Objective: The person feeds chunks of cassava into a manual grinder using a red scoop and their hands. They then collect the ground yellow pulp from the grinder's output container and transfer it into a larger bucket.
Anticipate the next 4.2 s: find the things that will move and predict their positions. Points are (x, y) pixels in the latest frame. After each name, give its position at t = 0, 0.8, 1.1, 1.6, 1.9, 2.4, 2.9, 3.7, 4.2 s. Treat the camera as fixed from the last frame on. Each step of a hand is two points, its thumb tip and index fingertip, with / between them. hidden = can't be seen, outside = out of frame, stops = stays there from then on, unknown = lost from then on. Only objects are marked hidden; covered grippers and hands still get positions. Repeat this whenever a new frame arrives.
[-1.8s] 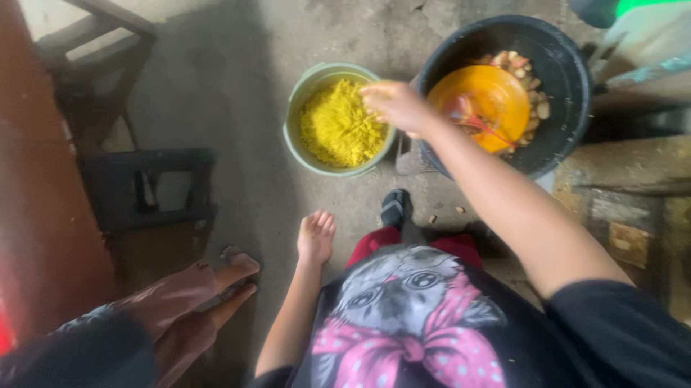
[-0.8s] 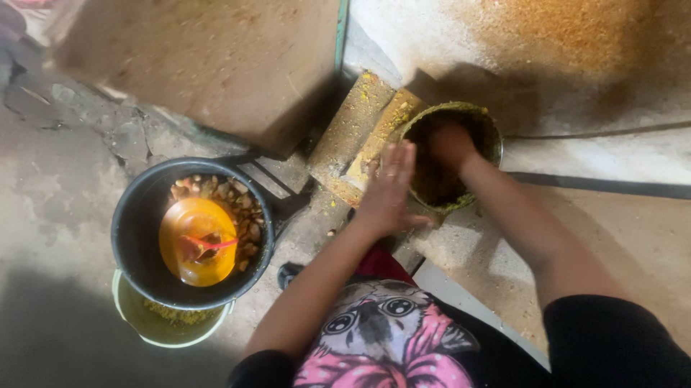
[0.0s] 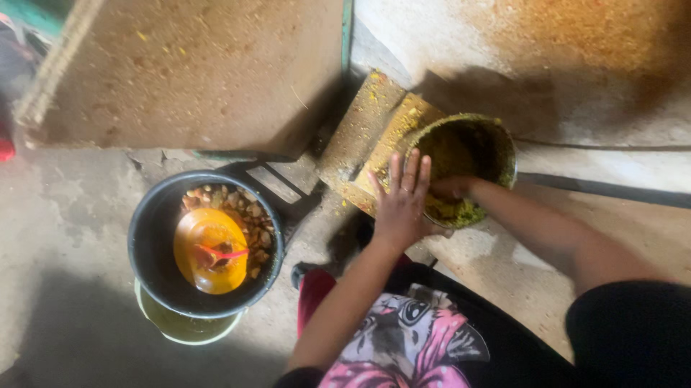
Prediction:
handful of yellow pulp: hidden (424, 159) (436, 159) (458, 125) (269, 185) hidden hidden hidden hidden
left hand: (447, 239)/(424, 157) (445, 240)/(424, 169) (423, 239)/(380, 174) (329, 239)/(284, 222) (318, 243)/(278, 232) (268, 271)/(238, 269) (292, 258)/(266, 242) (429, 229)/(380, 149) (429, 229)/(379, 148)
right hand: (413, 182)/(410, 190) (426, 139)/(408, 145) (460, 129)/(432, 132) (481, 82)/(452, 86) (258, 156)/(242, 166) (280, 160)/(276, 153) (455, 115)/(462, 124) (413, 140)/(420, 140) (382, 175)/(380, 178)

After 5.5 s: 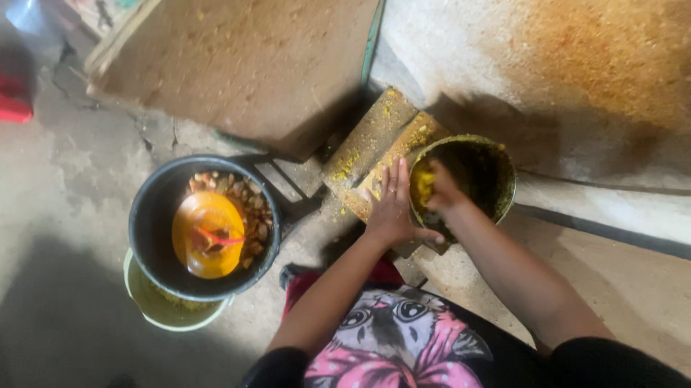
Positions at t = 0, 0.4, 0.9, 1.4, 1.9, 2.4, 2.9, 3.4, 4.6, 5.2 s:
orange plastic funnel bowl: (208, 235) (208, 235) (208, 235) (208, 235) (239, 219) (167, 246) (524, 134) (495, 163) hidden hidden
red plastic scoop: (215, 239) (215, 239) (215, 239) (215, 239) (313, 182) (290, 191) (261, 203) (261, 203) (157, 265) (141, 251)
black plastic basin: (205, 227) (205, 227) (205, 227) (205, 227) (205, 227) (205, 227) (205, 227) (205, 227) (225, 222) (206, 231)
handful of yellow pulp: (423, 183) (480, 159) (375, 170) hidden hidden hidden hidden hidden hidden hidden
left hand: (439, 246)/(401, 162) (351, 223)/(303, 186) (221, 261)/(192, 279) (221, 302)/(227, 297) (316, 247)/(302, 207) (279, 272)/(277, 235) (316, 226)/(297, 196) (289, 214)/(286, 214) (255, 273)/(245, 259) (242, 265)/(236, 255)
right hand: (418, 148)/(400, 153) (508, 126)/(481, 124) (392, 137)/(362, 146) (215, 246)/(214, 234) (351, 199)/(349, 187) (270, 282)/(248, 214) (456, 190)/(498, 134) (449, 224)/(490, 162) (275, 210)/(284, 156) (287, 236)/(289, 193)

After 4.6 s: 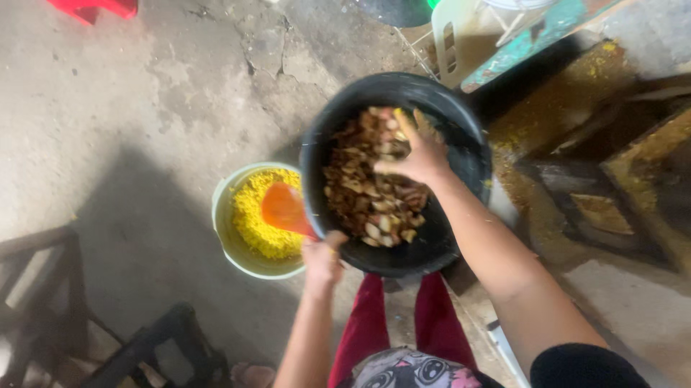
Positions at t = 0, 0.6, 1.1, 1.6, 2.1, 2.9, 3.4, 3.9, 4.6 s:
red plastic scoop: (287, 209) (283, 189) (306, 216) (420, 234) (450, 243) (508, 208) (547, 210) (643, 251) (643, 201)
black plastic basin: (396, 175) (383, 177) (490, 262) hidden hidden hidden hidden hidden hidden
handful of cassava chunks: hidden hidden (424, 190) (670, 167) (641, 124) (662, 129) (689, 132) hidden hidden
left hand: (342, 236)/(334, 219) (334, 225)/(330, 213) (353, 248)/(349, 234) (396, 229)/(388, 204) (404, 213)/(394, 199) (429, 204)/(427, 186) (450, 197)/(446, 178) (472, 217)/(469, 199) (487, 203)/(486, 177)
right hand: (376, 172)/(400, 113) (379, 204)/(388, 157) (403, 206)/(411, 174) (661, 159)/outside (671, 118)/outside (668, 114)/(663, 114) (689, 134)/outside (511, 139)/(557, 94) (455, 220)/(461, 182)

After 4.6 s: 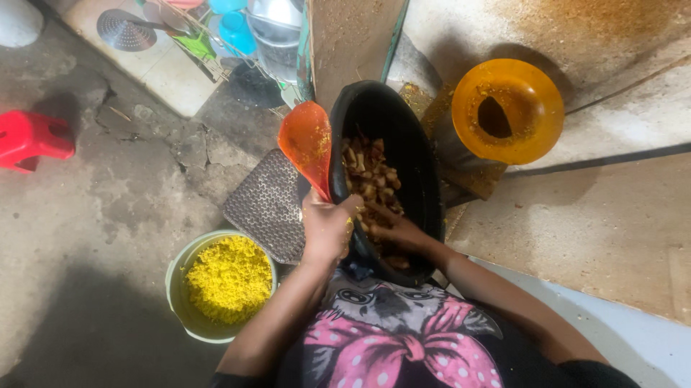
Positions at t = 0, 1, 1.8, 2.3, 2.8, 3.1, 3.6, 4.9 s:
red plastic scoop: (307, 143) (289, 169) (291, 163) (292, 161) (279, 168) (273, 171) (275, 164) (263, 163)
black plastic basin: (387, 183) (392, 181) (391, 182) (390, 181) (377, 185) (372, 183) (373, 177) (360, 176)
handful of cassava chunks: hidden (389, 210) (407, 211) (438, 182) (484, 125) stops
left hand: (359, 198)/(351, 181) (351, 224)/(343, 204) (352, 219)/(341, 204) (351, 217)/(340, 196) (338, 217)/(329, 200) (335, 218)/(324, 195) (337, 212)/(326, 193) (328, 212)/(318, 195)
right hand: (370, 228)/(369, 201) (376, 186)/(361, 175) (399, 184)/(385, 182) (470, 161)/(439, 159) (515, 100)/(510, 102) (526, 106)/(526, 103) (519, 101)/(525, 96) (499, 103)/(493, 97)

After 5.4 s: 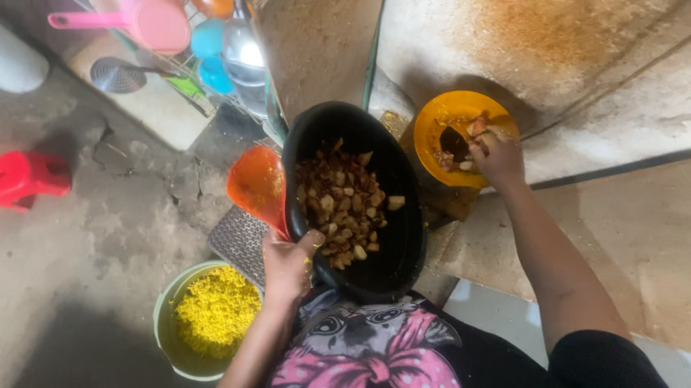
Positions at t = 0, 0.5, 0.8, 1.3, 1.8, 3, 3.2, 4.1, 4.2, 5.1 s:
black plastic basin: (353, 200) (356, 203) (355, 204) (358, 202) (352, 202) (360, 200) (360, 198) (362, 208) stops
left hand: (319, 234)/(308, 217) (317, 236)/(307, 217) (317, 235)/(306, 217) (322, 232)/(313, 219) (320, 233)/(309, 214) (328, 230)/(316, 205) (329, 227)/(318, 204) (326, 249)/(314, 233) (329, 244)/(316, 223) (329, 238)/(317, 223)
right hand: (472, 144)/(478, 137) (467, 151)/(470, 145) (467, 151)/(470, 144) (443, 170)/(456, 147) (493, 162)/(498, 148) (486, 125)/(486, 120) (479, 127)/(481, 125) (339, 224)/(351, 191) (346, 233)/(353, 199) (334, 245)/(324, 243)

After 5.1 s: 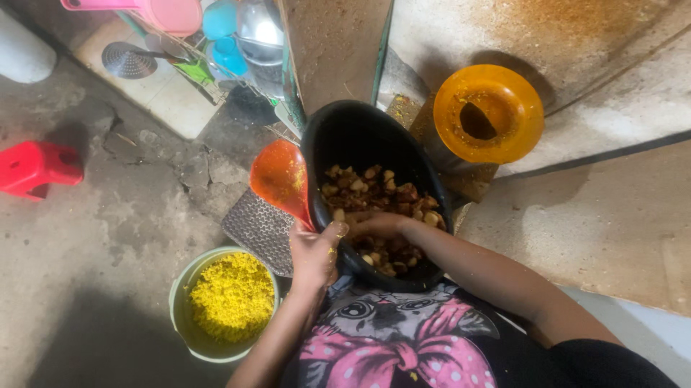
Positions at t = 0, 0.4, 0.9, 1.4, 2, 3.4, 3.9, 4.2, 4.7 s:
black plastic basin: (376, 195) (375, 186) (377, 186) (379, 183) (378, 182) (374, 181) stops
handful of cassava chunks: hidden (341, 206) (367, 196) (439, 164) (478, 131) (479, 128) (465, 126) (459, 125) (474, 127)
right hand: (345, 230)/(335, 229) (342, 179)/(322, 188) (381, 179)/(355, 183) (457, 145)/(427, 145) (510, 128)/(496, 126) (533, 115)/(527, 116) (462, 111)/(477, 101) (440, 134)/(447, 115) (495, 126)/(492, 120)

